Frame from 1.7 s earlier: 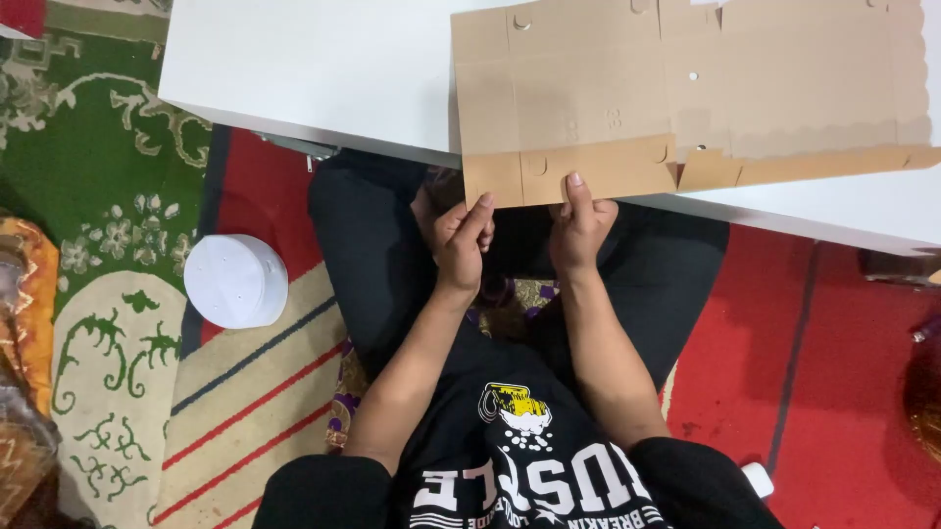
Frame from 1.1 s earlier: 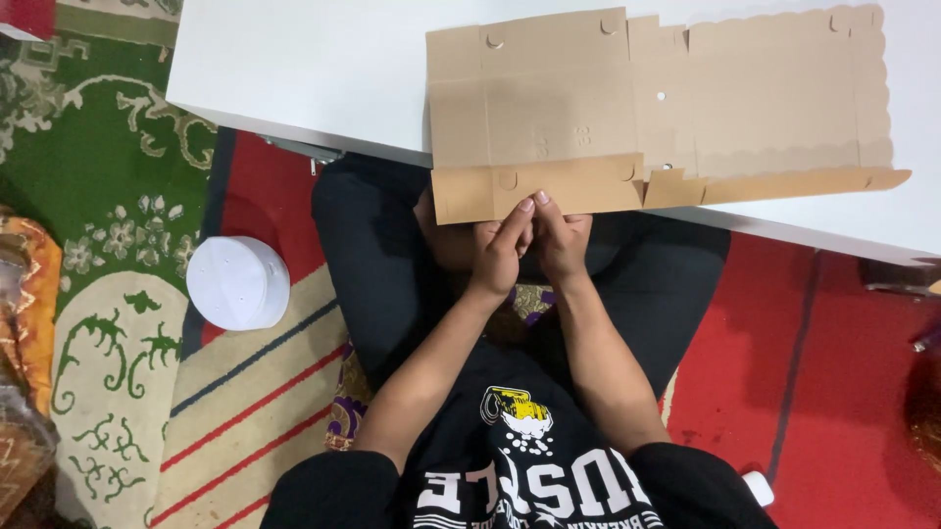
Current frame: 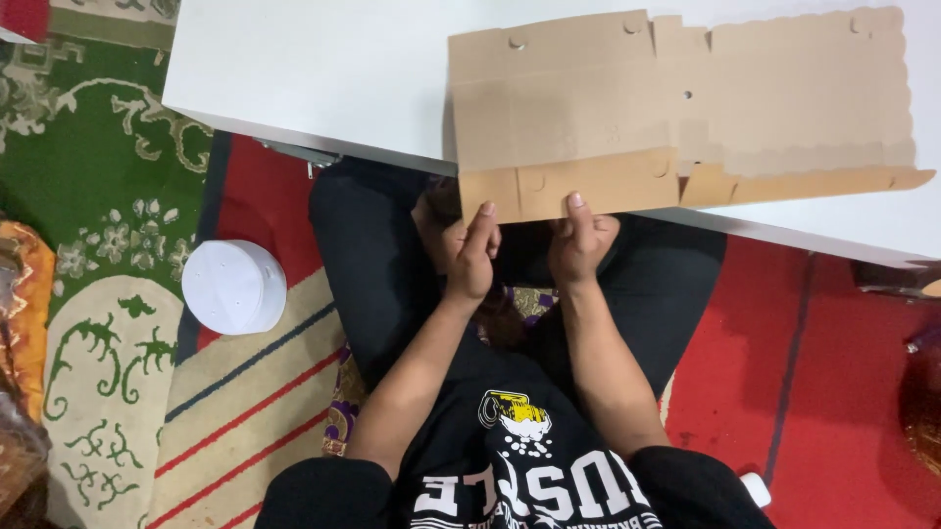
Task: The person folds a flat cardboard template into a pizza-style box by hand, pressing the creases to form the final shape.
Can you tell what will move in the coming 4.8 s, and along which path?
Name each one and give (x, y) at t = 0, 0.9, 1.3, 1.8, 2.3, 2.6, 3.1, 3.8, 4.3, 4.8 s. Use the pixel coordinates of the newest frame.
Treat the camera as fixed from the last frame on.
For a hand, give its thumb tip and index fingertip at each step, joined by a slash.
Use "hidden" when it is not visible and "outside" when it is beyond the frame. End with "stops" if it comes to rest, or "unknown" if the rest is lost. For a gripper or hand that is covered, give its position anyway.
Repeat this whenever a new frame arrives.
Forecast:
flat brown cardboard box template: (697, 110) (719, 114) (691, 105) (645, 122) (627, 116) (637, 119) (704, 113) (722, 110) (718, 115) (715, 113)
left hand: (489, 204)/(498, 251) (504, 208)/(509, 252) (477, 201)/(484, 243) (517, 199)/(518, 237) (499, 193)/(502, 230) (514, 200)/(516, 239) (483, 193)/(480, 239) (516, 207)/(508, 256) (521, 207)/(521, 251) (512, 205)/(508, 251)
right hand: (579, 190)/(569, 234) (538, 208)/(532, 246) (590, 186)/(575, 234) (534, 206)/(531, 245) (592, 187)/(576, 233) (522, 207)/(518, 251) (590, 190)/(577, 236) (538, 206)/(533, 247) (531, 212)/(528, 252) (534, 207)/(539, 244)

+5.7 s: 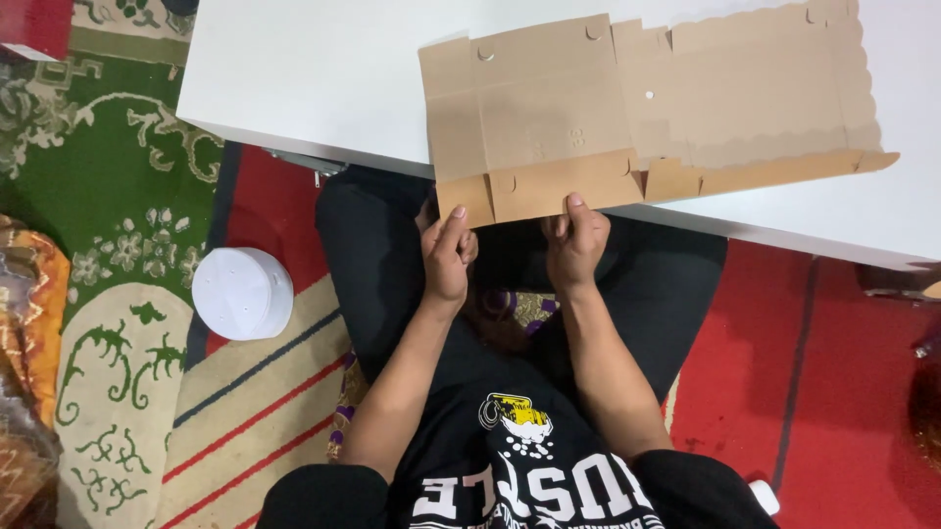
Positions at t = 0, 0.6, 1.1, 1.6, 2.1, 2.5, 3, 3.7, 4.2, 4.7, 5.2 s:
flat brown cardboard box template: (659, 109) (606, 116) (545, 118) (554, 124) (552, 126) (512, 138) (480, 134) (484, 142) (485, 143) (480, 145) (481, 151)
left hand: (461, 206)/(460, 250) (444, 208)/(451, 250) (471, 198)/(471, 243) (491, 208)/(489, 252) (492, 212)/(486, 255) (514, 216)/(513, 256) (490, 210)/(488, 255) (496, 220)/(476, 260) (500, 225)/(478, 258) (493, 229)/(470, 260) (488, 232)/(466, 261)
right hand: (576, 193)/(560, 239) (556, 198)/(545, 239) (560, 188)/(554, 232) (553, 196)/(548, 238) (576, 199)/(564, 238) (521, 217)/(521, 255) (567, 197)/(554, 235) (546, 210)/(543, 245) (555, 206)/(552, 244) (552, 203)/(548, 241) (643, 198)/(615, 230)

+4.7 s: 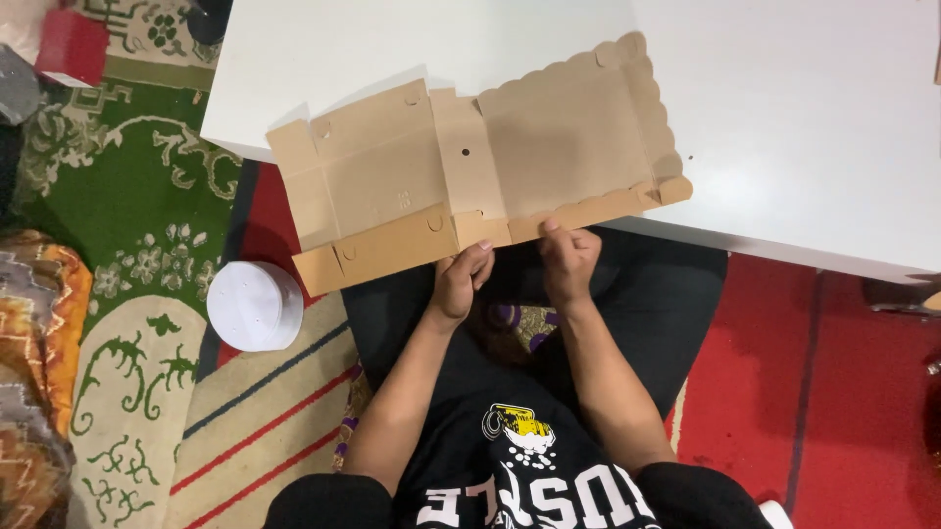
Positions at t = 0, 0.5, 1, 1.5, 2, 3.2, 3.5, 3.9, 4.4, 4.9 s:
flat brown cardboard box template: (478, 163) (478, 169) (475, 169) (477, 159) (465, 158) (447, 155) (447, 157) (445, 157) (436, 158) (431, 161)
left hand: (490, 243)/(468, 273) (485, 246)/(464, 274) (481, 244)/(461, 276) (475, 232)/(461, 271) (460, 228)/(439, 265) (464, 219)/(471, 244) (463, 220)/(471, 245) (460, 222)/(467, 249) (458, 223)/(464, 254) (454, 224)/(460, 258)
right hand: (549, 218)/(546, 255) (638, 212)/(612, 244) (633, 213)/(611, 243) (623, 221)/(603, 251) (618, 214)/(595, 239) (615, 221)/(578, 246) (631, 221)/(578, 242) (635, 215)/(582, 244) (628, 213)/(577, 242) (617, 206)/(573, 240)

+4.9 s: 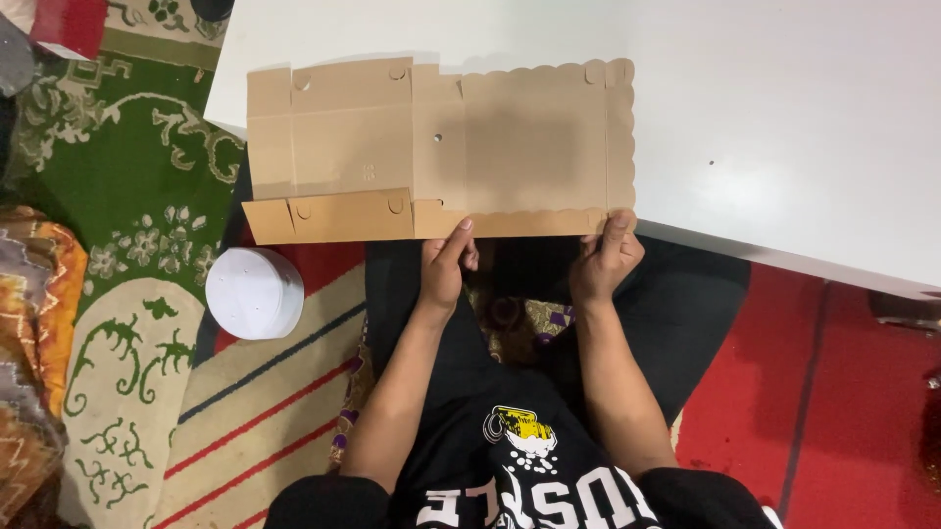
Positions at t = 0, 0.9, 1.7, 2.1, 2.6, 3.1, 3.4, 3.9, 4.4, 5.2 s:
flat brown cardboard box template: (447, 153) (453, 150) (473, 162) (491, 169) (513, 164) (511, 163) (512, 168) (520, 173) (532, 175) (599, 166)
left hand: (468, 219)/(471, 254) (472, 223)/(478, 258) (493, 230)/(501, 255) (510, 234)/(512, 262) (498, 230)/(509, 252) (513, 238)/(513, 253) (513, 244)/(514, 256) (503, 246)/(504, 268) (518, 248)/(524, 240) (508, 239)/(512, 276)
right hand: (637, 208)/(588, 241) (637, 219)/(605, 251) (621, 223)/(597, 253) (603, 231)/(576, 256) (605, 230)/(576, 257) (576, 234)/(554, 267) (570, 236)/(551, 267) (576, 235)/(555, 267) (564, 239)/(546, 270) (602, 235)/(570, 268)

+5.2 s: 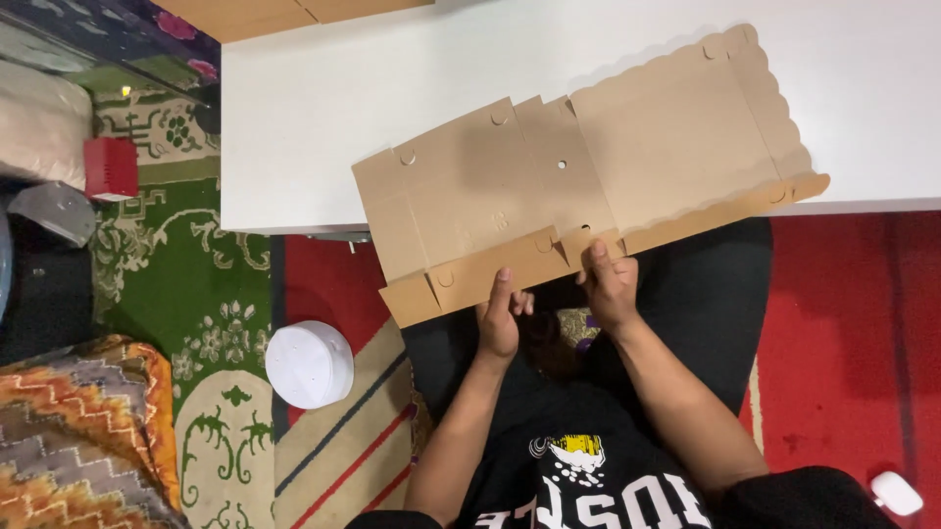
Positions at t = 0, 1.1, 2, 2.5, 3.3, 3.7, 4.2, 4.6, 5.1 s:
flat brown cardboard box template: (575, 176) (638, 144) (637, 141) (625, 154) (681, 135) (636, 154) (583, 179) (616, 168) (653, 161)
left hand: (503, 267)/(516, 300) (512, 270)/(520, 297) (514, 268)/(524, 267) (531, 271)/(534, 293) (528, 268)/(528, 311) (519, 263)/(518, 309) (539, 260)/(530, 309) (470, 262)/(481, 307) (523, 267)/(525, 318)
right hand: (598, 239)/(576, 277) (596, 237)/(580, 275) (602, 225)/(584, 269) (541, 262)/(542, 298) (588, 234)/(573, 268) (579, 235)/(571, 276) (547, 250)/(545, 288) (581, 239)/(581, 277) (554, 257)/(554, 292)

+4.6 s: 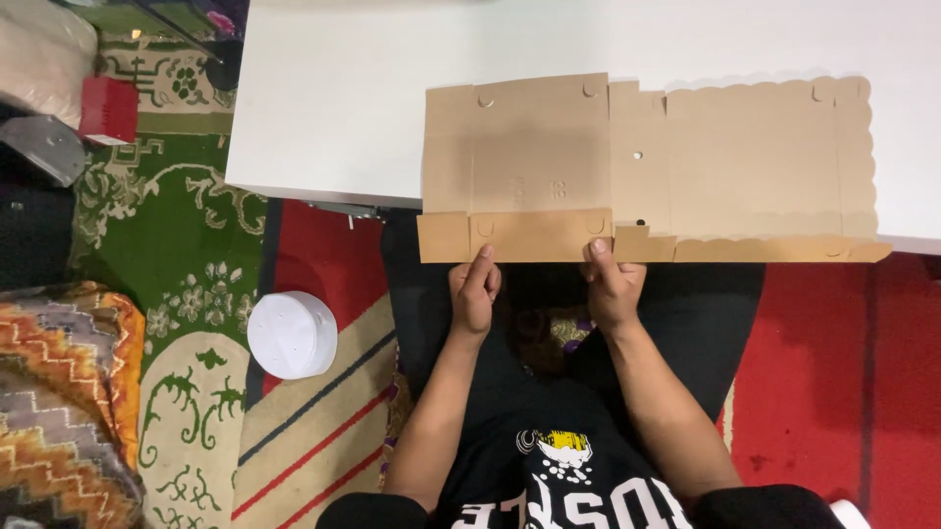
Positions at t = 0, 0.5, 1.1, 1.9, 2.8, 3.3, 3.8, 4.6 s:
flat brown cardboard box template: (645, 170) (684, 167) (630, 176) (690, 162) (722, 151) (642, 168) (598, 173) (583, 177)
left hand: (486, 248)/(491, 294) (541, 257)/(537, 309) (529, 256)/(530, 304) (530, 265)/(533, 312) (509, 257)/(510, 302) (530, 255)/(520, 296) stops
right hand: (600, 238)/(595, 275) (570, 253)/(564, 288) (582, 239)/(583, 274) (572, 246)/(577, 272) (598, 233)/(596, 269) (579, 242)/(582, 279) (582, 241)/(589, 255) (596, 241)/(610, 236)

